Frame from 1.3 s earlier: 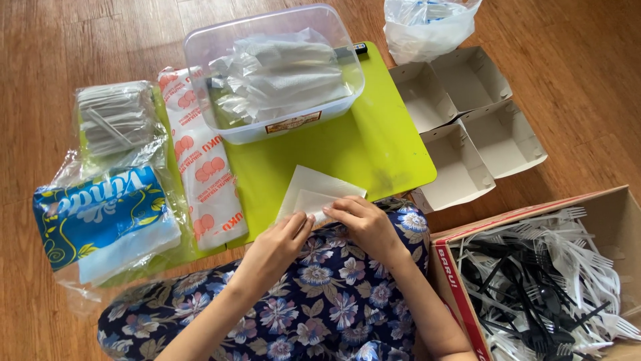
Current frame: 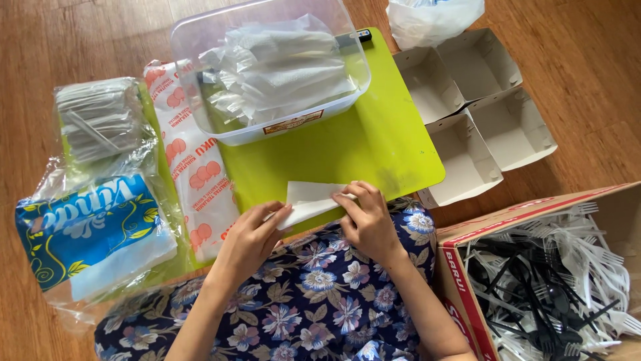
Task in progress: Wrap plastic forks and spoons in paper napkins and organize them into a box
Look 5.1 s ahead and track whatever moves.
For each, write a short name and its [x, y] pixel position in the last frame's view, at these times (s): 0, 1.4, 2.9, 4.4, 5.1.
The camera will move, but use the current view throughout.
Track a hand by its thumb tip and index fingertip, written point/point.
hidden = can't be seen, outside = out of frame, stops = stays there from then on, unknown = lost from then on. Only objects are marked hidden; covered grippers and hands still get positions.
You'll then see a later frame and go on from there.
white napkin roll with plastic cutlery: [312, 204] [314, 198] [298, 237] [288, 236] [289, 257]
left hand: [283, 229]/[289, 211] [290, 215]/[290, 197] [304, 256]/[310, 213] [281, 272]/[267, 238] [281, 283]/[274, 247]
right hand: [344, 208]/[333, 199] [336, 216]/[339, 193] [323, 264]/[323, 254] [296, 251]/[300, 235] [296, 264]/[296, 255]

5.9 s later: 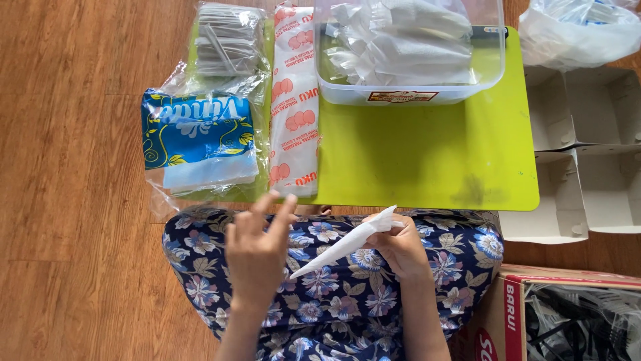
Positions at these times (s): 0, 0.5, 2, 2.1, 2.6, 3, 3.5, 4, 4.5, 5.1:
white napkin roll with plastic cutlery: [348, 243] [352, 240] [459, 243] [466, 243] [445, 237] [441, 244] [414, 267] [375, 233] [380, 217] [434, 28]
clear plastic sleeve: hidden hidden [342, 233] [351, 233] [404, 280] [385, 288] [412, 284] [382, 233] [387, 213] [435, 25]
left hand: [288, 214]/[288, 196] [270, 200]/[276, 200] [387, 235]/[388, 219] [394, 239]/[389, 198] [416, 261]/[421, 245] [410, 262]/[415, 247] [412, 246]/[414, 243] [335, 190]/[345, 190] [339, 190]/[334, 168] [370, 28]/[368, 25]
right hand: [371, 238]/[365, 222] [375, 232]/[373, 215] [486, 253]/[494, 241] [490, 253]/[500, 241] [435, 244]/[448, 227] [465, 239]/[463, 211] [417, 235]/[413, 229] [380, 276]/[397, 213] [430, 220]/[432, 211] [474, 192]/[476, 178]

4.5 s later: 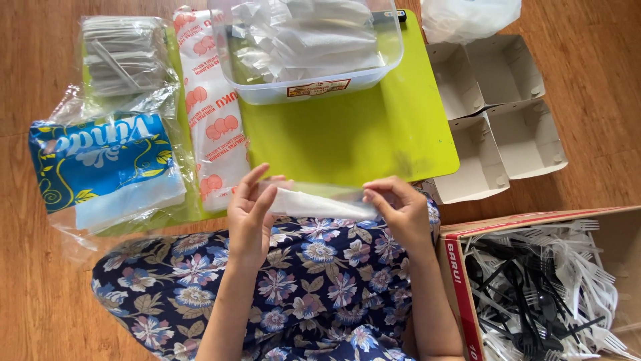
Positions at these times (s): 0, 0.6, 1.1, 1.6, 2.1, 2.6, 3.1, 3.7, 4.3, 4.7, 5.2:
white napkin roll with plastic cutlery: [316, 205] [319, 14] hidden hidden hidden hidden hidden hidden hidden hidden hidden
clear plastic sleeve: [320, 200] [319, 11] hidden hidden hidden hidden hidden hidden hidden hidden hidden
clear plastic tub of wrapped cutlery: [309, 42] [309, 42] [309, 42] [314, 41] [327, 105] stops
cardboard box of plastic cutlery: [546, 291] [546, 291] [546, 291] [546, 291] [546, 291] [615, 277] outside [628, 304] outside stops
white paper food box: [473, 158] [473, 158] [473, 158] [473, 158] [473, 158] [473, 158] [473, 158] [473, 154] [508, 278] [307, 330] [306, 345]
left hand: [272, 187]/[265, 167] [257, 21]/[256, 18] [288, 83]/[295, 59] [276, 99]/[255, 94] [326, 206]/[329, 167] [499, 293]/[488, 286] [431, 204]/[417, 201] [454, 207]/[444, 198] [395, 299]/[392, 250] outside/[244, 303] [139, 171]/[106, 136]
right hand: [367, 197]/[366, 189] [400, 163]/[400, 150] [401, 162]/[401, 149] [370, 90]/[374, 54] [424, 199]/[459, 174] [478, 288]/[476, 294] [495, 263]/[513, 299] [488, 262]/[492, 276] [576, 354]/[623, 292] [367, 354]/[369, 274] [312, 282]/[294, 241]

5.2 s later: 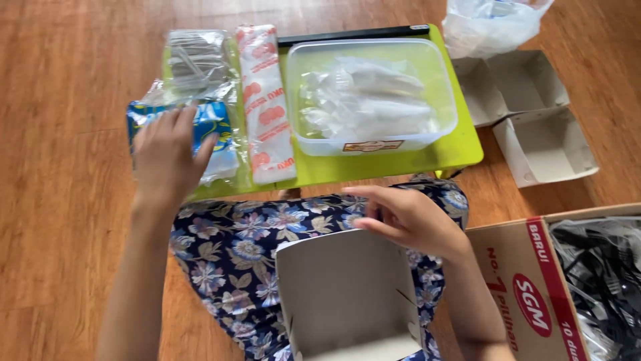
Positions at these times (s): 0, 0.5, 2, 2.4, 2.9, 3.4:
clear bag of wrapped toothpicks: [198, 62] [199, 51] [238, 109] stops
left hand: [214, 137]/[195, 106] [183, 57]/[181, 60] [330, 256]/[332, 208] [334, 300]/[344, 267] [334, 277]/[343, 252] [348, 207]/[347, 170]
right hand: [358, 228]/[344, 190] [277, 236]/[268, 228] [411, 106]/[396, 94] [388, 116]/[385, 103] [386, 117]/[381, 100] [403, 71]/[419, 61]

